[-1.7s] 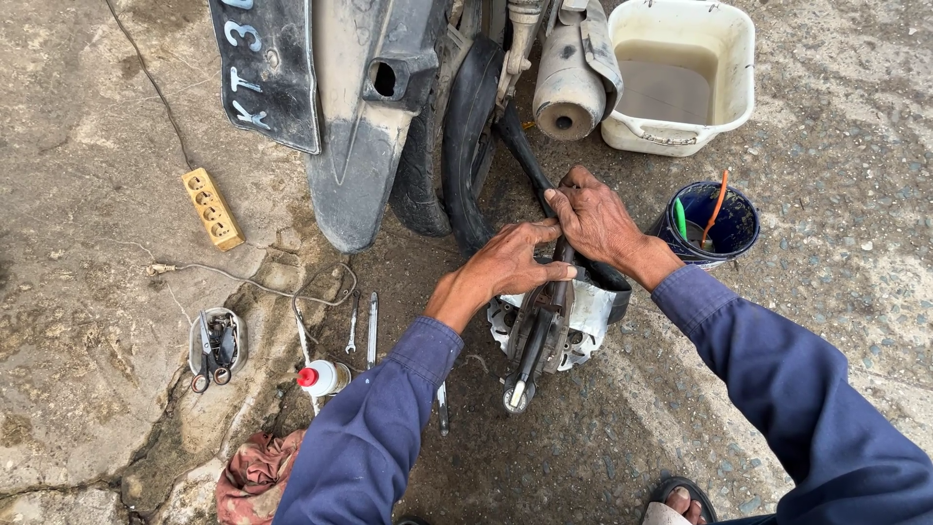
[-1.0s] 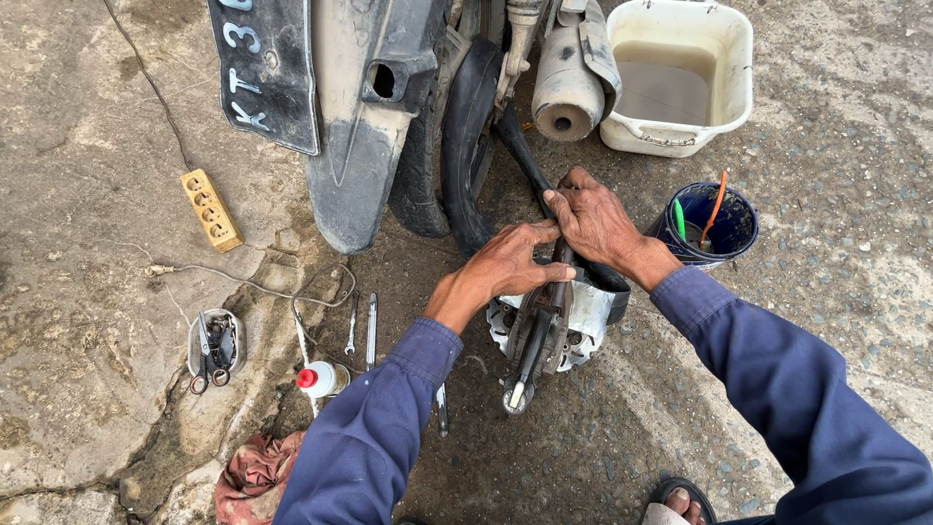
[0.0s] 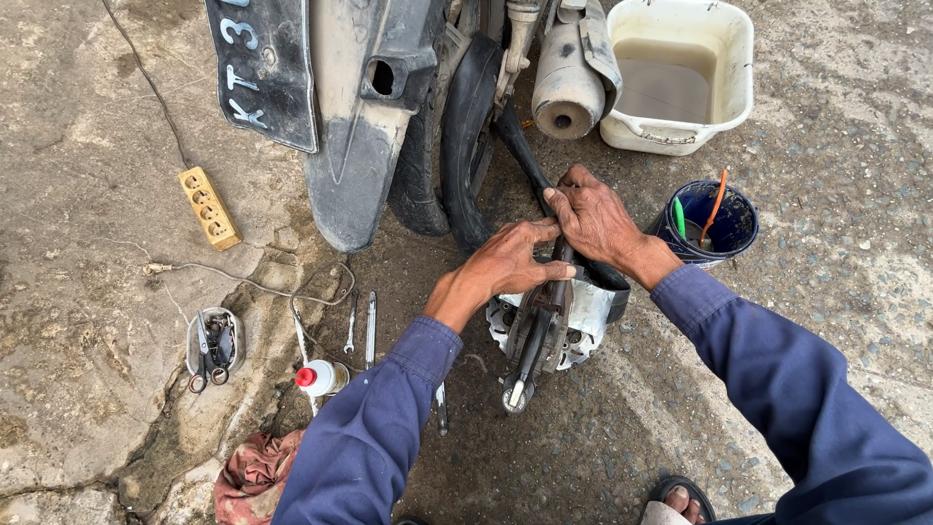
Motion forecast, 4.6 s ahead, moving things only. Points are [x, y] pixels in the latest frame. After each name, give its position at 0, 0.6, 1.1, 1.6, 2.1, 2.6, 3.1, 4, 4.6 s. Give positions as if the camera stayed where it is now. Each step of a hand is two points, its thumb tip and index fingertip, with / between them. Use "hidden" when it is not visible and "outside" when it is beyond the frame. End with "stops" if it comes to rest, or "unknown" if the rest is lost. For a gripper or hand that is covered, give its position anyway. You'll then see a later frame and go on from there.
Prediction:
white squeeze bottle with red cap: [318, 376] [318, 376] [318, 376] [318, 376] [318, 376] [318, 376] [318, 376] [293, 377] [326, 377]
right hand: [549, 192]/[557, 208] [549, 193]/[557, 209] [549, 193]/[557, 209] [549, 193]/[557, 209] [550, 192]/[558, 209] [549, 192]/[557, 208] [595, 172]/[591, 158] [546, 236]/[551, 222] [531, 234]/[539, 226]

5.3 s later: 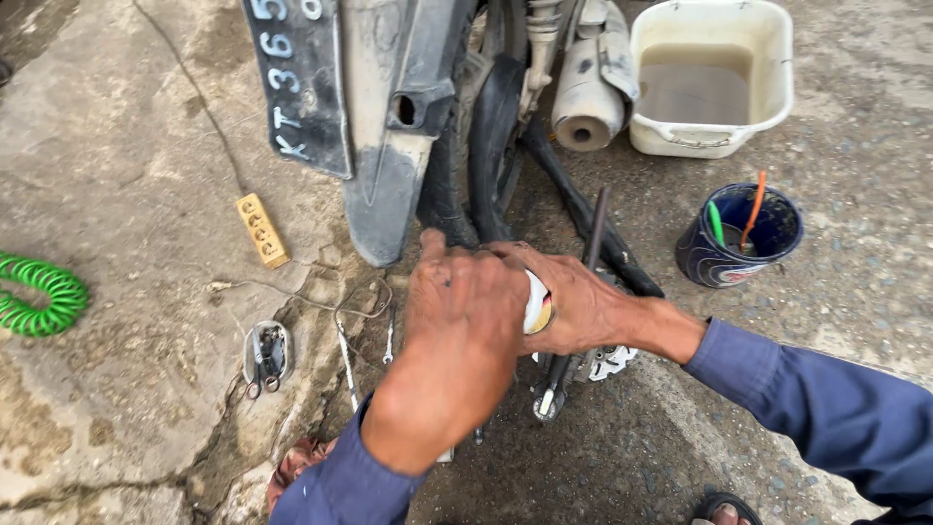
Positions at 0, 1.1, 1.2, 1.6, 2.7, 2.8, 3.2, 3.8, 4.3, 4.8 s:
white squeeze bottle with red cap: [534, 303] [685, 305] [684, 301] [678, 301] [679, 300] [680, 300] [685, 303] [697, 359] [608, 466] [610, 463]
left hand: [505, 325]/[502, 271] [586, 308]/[602, 246] [586, 311]/[602, 239] [584, 313]/[602, 237] [581, 311]/[599, 238] [580, 311]/[598, 239] [581, 311]/[599, 239] [579, 318]/[592, 248] stops
right hand: [513, 356]/[494, 254] [705, 322]/[703, 298] [707, 315]/[700, 290] [708, 310]/[695, 287] [705, 312]/[691, 285] [706, 314]/[691, 286] [705, 325]/[696, 294] [695, 387]/[675, 353] [634, 485]/[588, 446] [658, 440]/[632, 423]

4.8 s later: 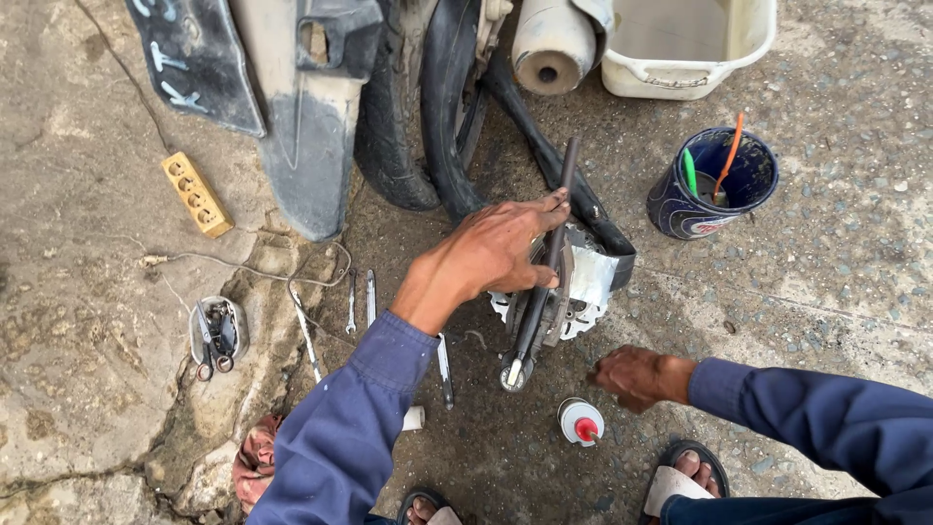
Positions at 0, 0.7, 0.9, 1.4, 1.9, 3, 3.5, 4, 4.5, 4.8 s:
right hand: [627, 395]/[602, 379] [656, 349]/[658, 342] [655, 354]/[655, 344] [653, 354]/[657, 345] [683, 293]/[679, 283] [549, 181]/[555, 185] stops

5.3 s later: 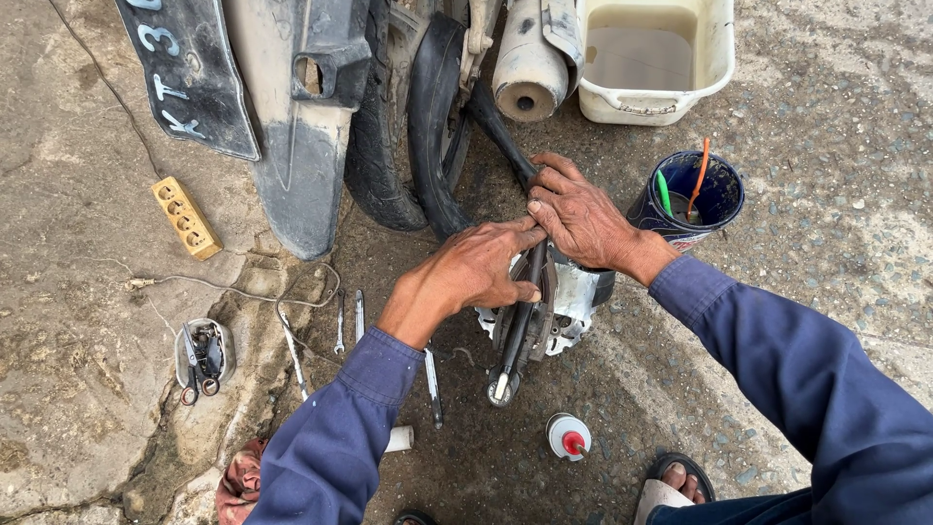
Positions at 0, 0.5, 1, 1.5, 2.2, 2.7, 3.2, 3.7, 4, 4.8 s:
white squeeze bottle with red cap: [569, 436] [569, 436] [569, 436] [601, 389] [623, 266] [620, 263] [630, 271] [641, 273] [651, 269] [517, 457]
right hand: [531, 203]/[535, 207] [591, 267]/[593, 256] [593, 461]/[543, 406] [606, 423]/[586, 385] [651, 286]/[629, 247] [647, 286]/[623, 242] [656, 295]/[634, 258] [657, 303]/[639, 266] [666, 303]/[648, 263] [538, 476]/[509, 455]

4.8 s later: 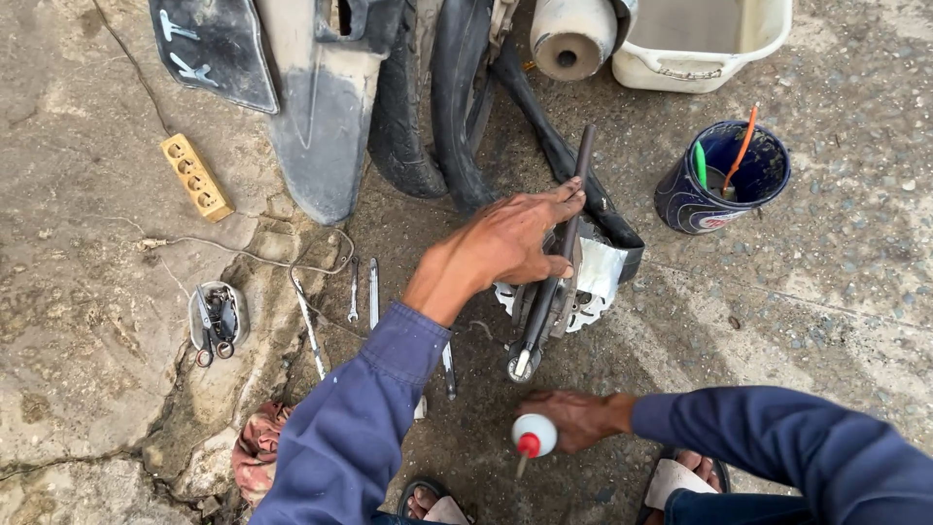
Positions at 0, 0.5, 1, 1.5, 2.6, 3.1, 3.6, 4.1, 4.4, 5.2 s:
white squeeze bottle with red cap: [535, 433] [509, 435] stops
right hand: [552, 451]/[523, 429] [550, 446]/[541, 430] [603, 145]/[602, 138] [561, 142]/[562, 167] stops

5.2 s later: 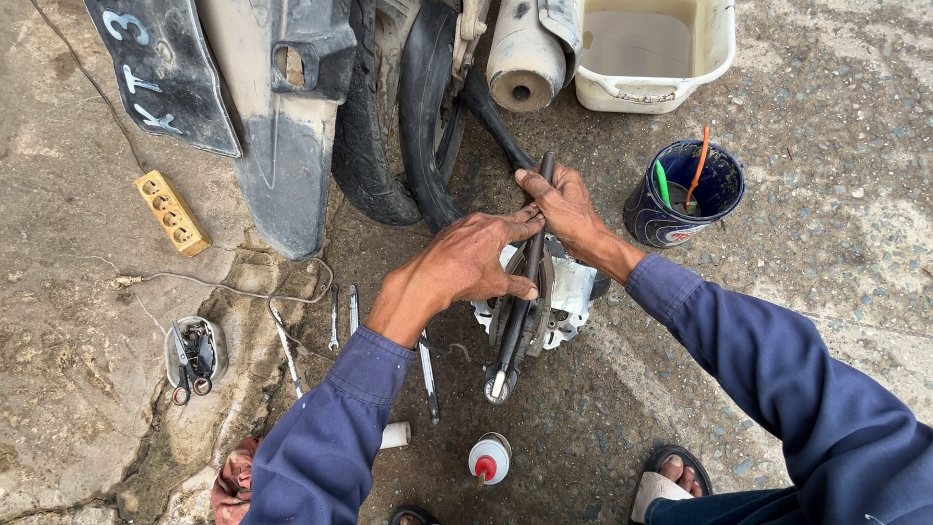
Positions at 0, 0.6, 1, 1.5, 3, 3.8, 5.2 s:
white squeeze bottle with red cap: [490, 458] [490, 458] [490, 458] [490, 458] [646, 322] [632, 249] [638, 384]
right hand: [523, 174]/[526, 189] [523, 174]/[525, 190] [523, 174]/[526, 189] [523, 173]/[527, 190] [660, 359]/[635, 303] [651, 273]/[633, 226] [670, 411]/[619, 374]

